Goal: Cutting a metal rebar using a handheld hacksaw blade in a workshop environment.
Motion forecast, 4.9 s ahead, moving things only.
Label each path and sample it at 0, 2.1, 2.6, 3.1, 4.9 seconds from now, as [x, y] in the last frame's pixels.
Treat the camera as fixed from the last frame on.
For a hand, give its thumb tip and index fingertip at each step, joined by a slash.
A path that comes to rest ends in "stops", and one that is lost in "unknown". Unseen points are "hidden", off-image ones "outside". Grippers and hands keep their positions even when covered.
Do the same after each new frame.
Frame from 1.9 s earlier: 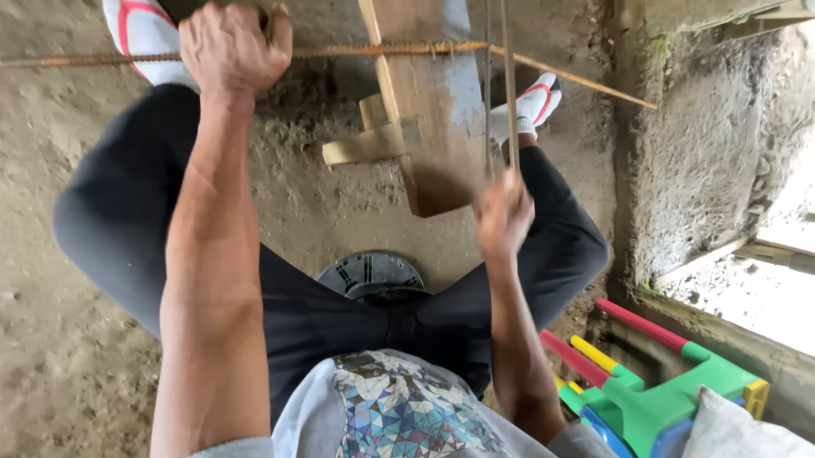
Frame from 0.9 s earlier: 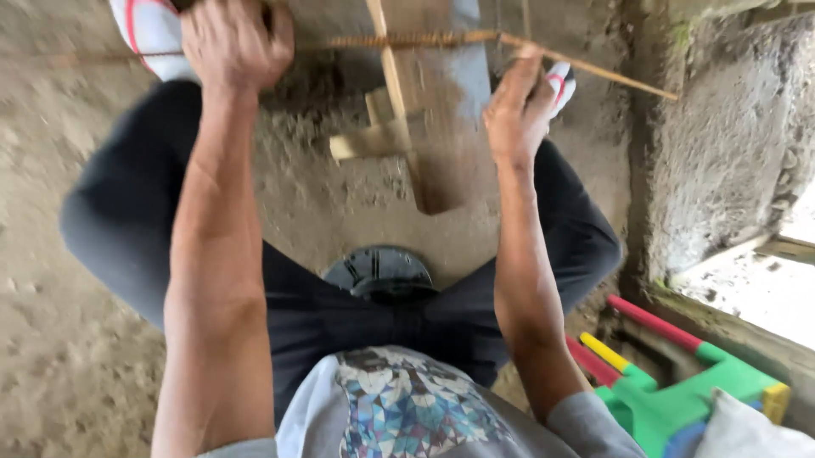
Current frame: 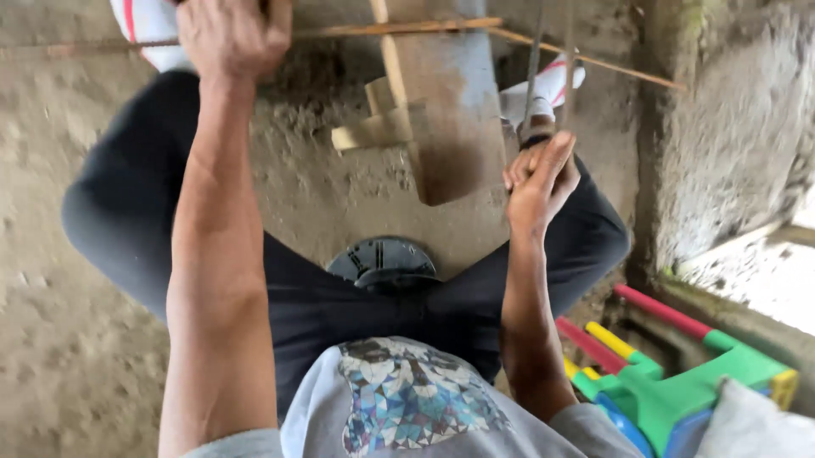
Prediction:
long rusty rebar: [293, 34] [168, 80] [281, 33] [197, 50] [325, 27]
shorter orange rusty rebar piece: [590, 60] [674, 113] [532, 41] [574, 48] [539, 20]
metal hacksaw with loop handle: [551, 76] outside outside hidden hidden
left hand: outside/[252, 4] [187, 19]/outside [47, 62]/[72, 69] outside/[5, 53] [343, 41]/[329, 22]
right hand: [569, 147]/[536, 180] [570, 41]/[571, 38] [466, 230]/[462, 223] [586, 80]/[578, 71] [608, 23]/[598, 12]

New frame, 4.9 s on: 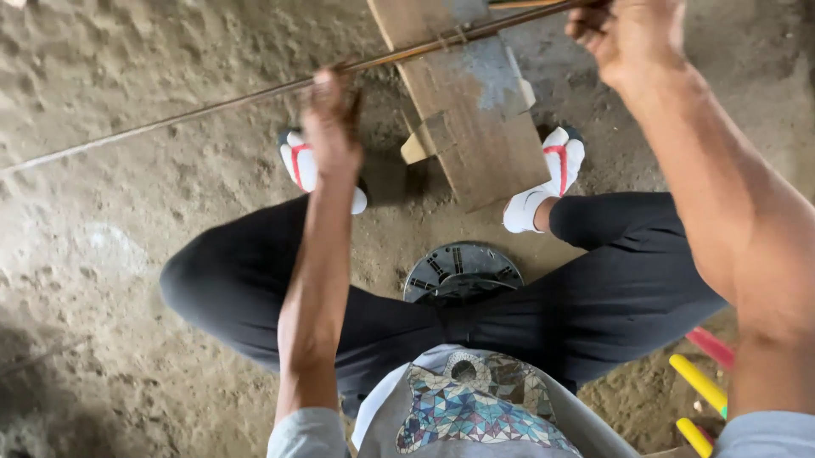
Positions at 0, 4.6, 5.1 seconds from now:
long rusty rebar: [318, 79] outside outside
shorter orange rusty rebar piece: [535, 4] outside outside

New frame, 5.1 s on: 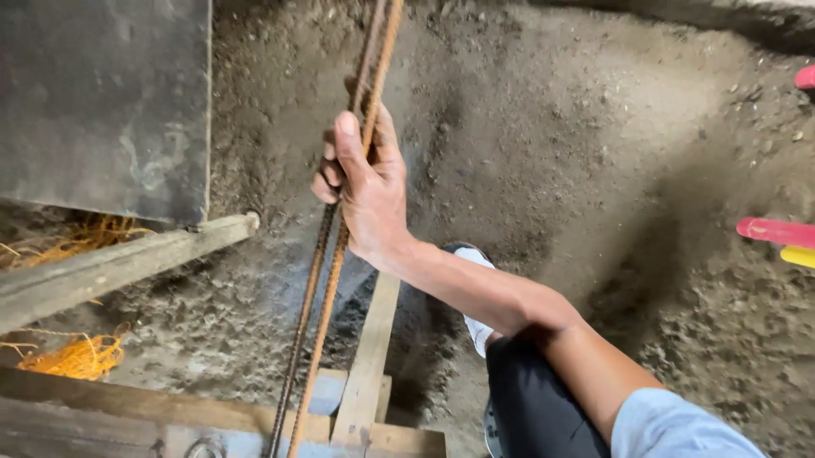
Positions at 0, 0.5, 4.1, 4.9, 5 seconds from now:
long rusty rebar: [326, 229] [333, 236] [413, 202] [338, 368] [343, 368]
shorter orange rusty rebar piece: [344, 235] [344, 243] [429, 190] [385, 279] [392, 279]
right hand: [344, 131]/[347, 85] [351, 131]/[363, 86] [730, 53]/[742, 83] [476, 251]/[473, 255] [485, 246]/[482, 250]

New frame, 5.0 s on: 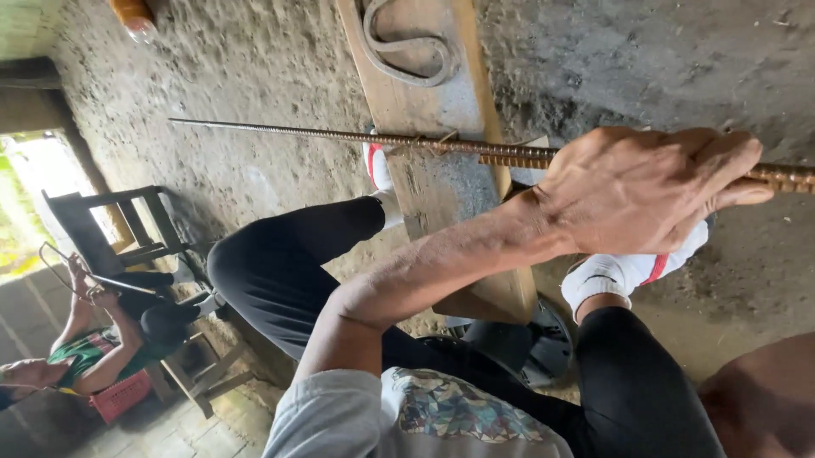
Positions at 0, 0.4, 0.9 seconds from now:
shorter orange rusty rebar piece: [662, 170] [651, 150] [674, 147]
left hand: [746, 204]/[714, 175] [776, 154]/[793, 122] [384, 157]/[358, 150]
right hand: [710, 252]/[700, 248] [729, 290]/[718, 283] [786, 318]/[773, 308]

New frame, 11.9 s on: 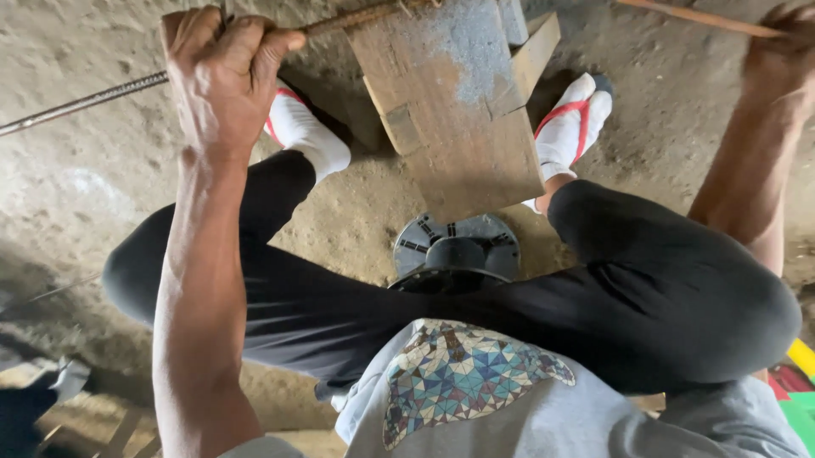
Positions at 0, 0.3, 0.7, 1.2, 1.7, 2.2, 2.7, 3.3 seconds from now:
long rusty rebar: [229, 57] [226, 48] [207, 54] [184, 62] [189, 75] [125, 95] [145, 101] [164, 85]
metal hacksaw with loop handle: hidden hidden [164, 15] outside outside [219, 13] [296, 77] [538, 213]
left hand: [305, 41]/[263, 48] [312, 23]/[258, 40] [292, 40]/[251, 38] [263, 28]/[242, 4] [282, 54]/[260, 8] [256, 104]/[173, 25] [251, 136]/[207, 36] [268, 41]/[250, 39]

